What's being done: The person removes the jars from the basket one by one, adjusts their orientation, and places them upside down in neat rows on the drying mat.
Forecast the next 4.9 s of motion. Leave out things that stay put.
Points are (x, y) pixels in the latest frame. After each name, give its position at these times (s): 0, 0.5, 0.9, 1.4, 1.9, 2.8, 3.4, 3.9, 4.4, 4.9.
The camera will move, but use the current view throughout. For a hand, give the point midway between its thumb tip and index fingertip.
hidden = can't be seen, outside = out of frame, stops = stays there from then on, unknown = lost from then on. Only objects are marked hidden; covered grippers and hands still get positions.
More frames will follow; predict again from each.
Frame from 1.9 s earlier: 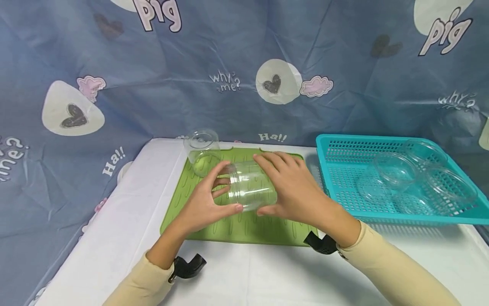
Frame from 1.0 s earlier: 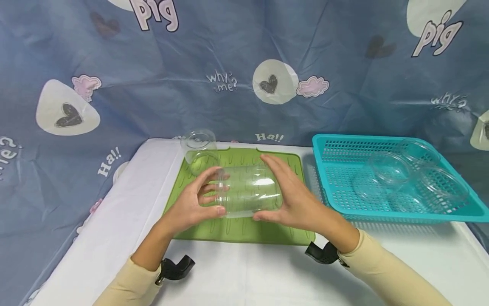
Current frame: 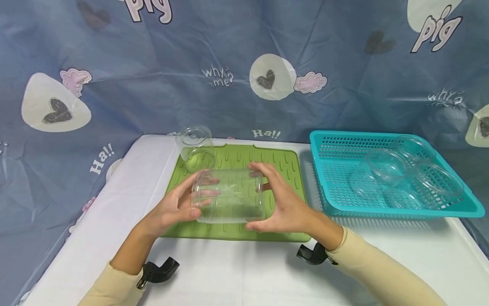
clear plastic jar: (228, 196) (228, 198) (227, 201) (235, 199) (256, 177) (261, 153) (254, 152) (245, 152) (241, 153) (240, 151)
left hand: (201, 186) (204, 188) (203, 192) (200, 194) (181, 204) (179, 218) stops
right hand: (243, 195) (244, 198) (242, 200) (248, 197) (264, 177) (257, 150) (249, 146) (238, 144) (234, 142) (231, 139)

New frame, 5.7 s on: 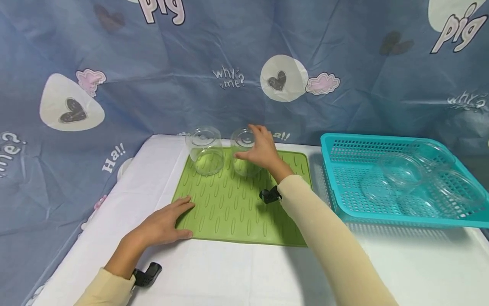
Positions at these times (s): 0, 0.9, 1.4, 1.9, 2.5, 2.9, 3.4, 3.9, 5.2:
clear plastic jar: (391, 178) (391, 178) (391, 178) (391, 178) (391, 178) (391, 178) (402, 176) (391, 176) (412, 167)
right hand: (235, 139) (252, 137) (288, 139) (344, 142) (381, 140) (392, 154) (390, 161) (381, 167) (369, 151)

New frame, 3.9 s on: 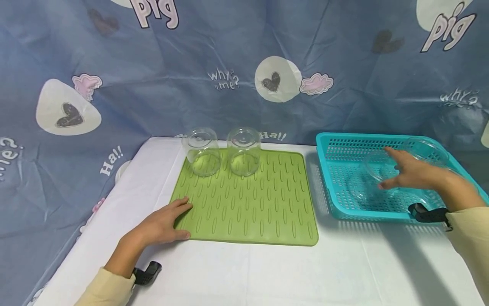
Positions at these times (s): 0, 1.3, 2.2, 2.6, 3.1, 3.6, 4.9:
clear plastic jar: (374, 174) (366, 160) (319, 160) (300, 169) (276, 185) (273, 193) (261, 201)
left hand: (187, 221) (187, 221) (187, 221) (187, 221) (187, 220) (186, 214) (249, 195)
right hand: (375, 166) (362, 150) (317, 152) (296, 165) (271, 184) (264, 193) (243, 204)

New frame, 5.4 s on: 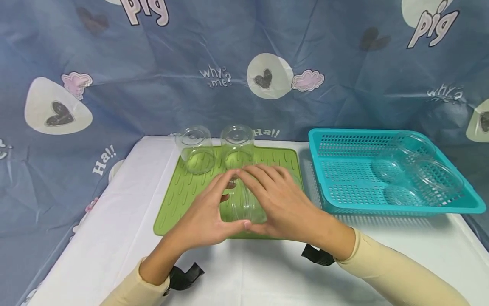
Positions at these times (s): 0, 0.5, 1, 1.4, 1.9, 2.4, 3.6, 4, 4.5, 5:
clear plastic jar: (248, 198) (248, 199) (249, 200) (259, 185) (248, 197) (253, 202) (302, 173) (300, 162) (292, 160) (284, 159)
left hand: (241, 195) (240, 197) (241, 197) (230, 181) (220, 188) (219, 198) (182, 219) stops
right hand: (235, 200) (246, 203) (250, 201) (269, 177) (264, 195) (268, 200) (304, 171) (300, 158) (291, 156) (280, 155)

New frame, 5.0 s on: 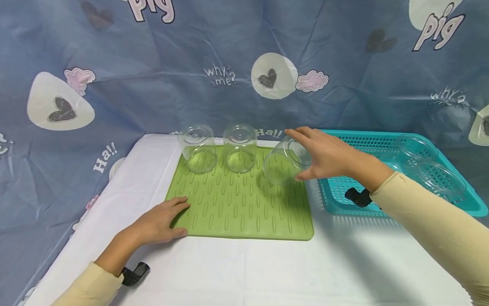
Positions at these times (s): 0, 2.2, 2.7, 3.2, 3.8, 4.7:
clear plastic jar: (288, 159) (280, 151) stops
right hand: (284, 155) (273, 143) (270, 142) (269, 140) (268, 141) (310, 151)

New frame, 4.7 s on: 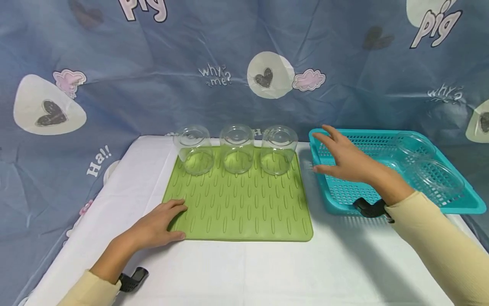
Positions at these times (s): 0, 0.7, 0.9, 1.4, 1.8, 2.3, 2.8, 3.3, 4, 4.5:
right hand: (308, 151) (381, 158) (390, 164) (399, 168) (419, 169) (417, 166) (426, 171) (432, 175) (437, 175) unknown

